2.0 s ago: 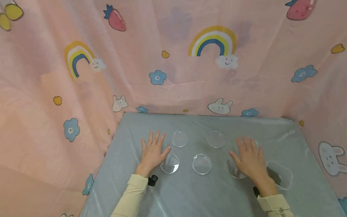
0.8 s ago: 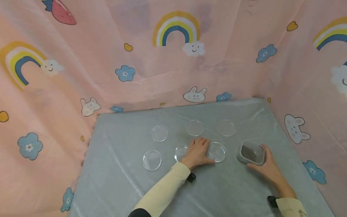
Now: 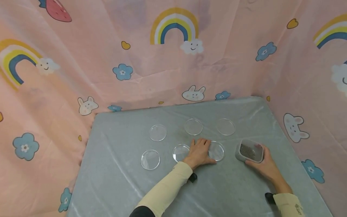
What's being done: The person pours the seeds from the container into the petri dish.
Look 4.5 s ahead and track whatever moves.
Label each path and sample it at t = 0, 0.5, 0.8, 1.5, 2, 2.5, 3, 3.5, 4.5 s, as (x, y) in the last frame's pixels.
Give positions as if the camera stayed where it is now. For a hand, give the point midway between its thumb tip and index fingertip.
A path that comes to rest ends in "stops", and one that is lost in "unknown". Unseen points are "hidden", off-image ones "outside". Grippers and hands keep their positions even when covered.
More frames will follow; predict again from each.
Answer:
clear plastic seed container: (249, 152) (250, 152) (249, 153) (243, 145) (233, 145) (226, 145) (223, 146) (222, 147) (220, 148)
right hand: (256, 152) (256, 152) (254, 151) (249, 145) (239, 143) (234, 143) (232, 143) (230, 144) (228, 145)

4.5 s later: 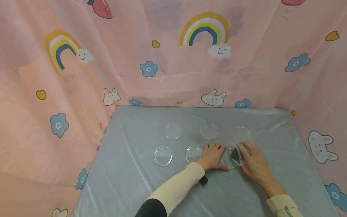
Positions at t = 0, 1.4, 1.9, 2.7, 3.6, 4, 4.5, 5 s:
clear plastic seed container: (237, 155) (243, 155) (258, 155) (277, 164) stops
right hand: (245, 153) (250, 153) (263, 156) (277, 162) (291, 147) (251, 134) (239, 135) (241, 136)

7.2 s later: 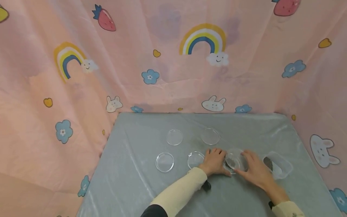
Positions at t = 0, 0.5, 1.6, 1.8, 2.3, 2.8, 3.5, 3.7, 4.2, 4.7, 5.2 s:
right hand: (241, 161) (240, 164) (236, 164) (236, 164) (235, 165) (232, 166) (233, 167) (233, 167) (235, 164) (238, 161) (282, 162)

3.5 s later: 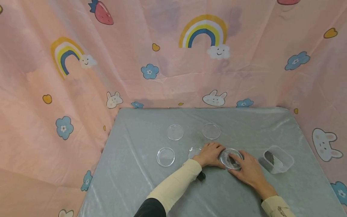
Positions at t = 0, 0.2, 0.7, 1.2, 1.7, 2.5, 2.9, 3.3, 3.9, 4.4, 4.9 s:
clear plastic seed container: (277, 160) (277, 160) (277, 160) (277, 160) (277, 160) (276, 160) (275, 158) (273, 158) (260, 156) (235, 150) (216, 147)
clear petri dish lid: (231, 159) (231, 159) (233, 156) (237, 154) stops
clear petri dish base: (231, 159) (231, 159) (233, 157) (237, 154) stops
right hand: (233, 161) (233, 162) (236, 159) (239, 156) (283, 157) (284, 161) (281, 159) (280, 159) (264, 157) (242, 152) (224, 148)

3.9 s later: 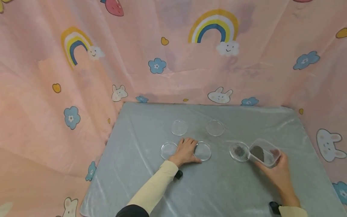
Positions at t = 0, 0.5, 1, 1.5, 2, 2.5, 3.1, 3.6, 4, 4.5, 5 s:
clear plastic seed container: (264, 154) (239, 147) (221, 144) (214, 144) (211, 145) stops
right hand: (268, 156) (246, 149) (229, 145) (223, 144) (221, 143) (220, 143) (218, 142) (216, 141) (216, 141) (216, 140) (219, 141)

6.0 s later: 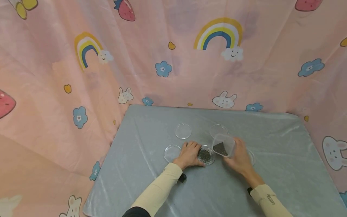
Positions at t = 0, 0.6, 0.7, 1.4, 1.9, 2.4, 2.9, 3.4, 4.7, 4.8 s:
clear plastic seed container: (223, 145) (254, 152) (260, 153) (281, 161) (283, 163) (283, 164) (283, 165) (281, 164) stops
right hand: (233, 147) (261, 154) (264, 156) (285, 164) (286, 165) (284, 166) (289, 177) (278, 174) (242, 138) (239, 137)

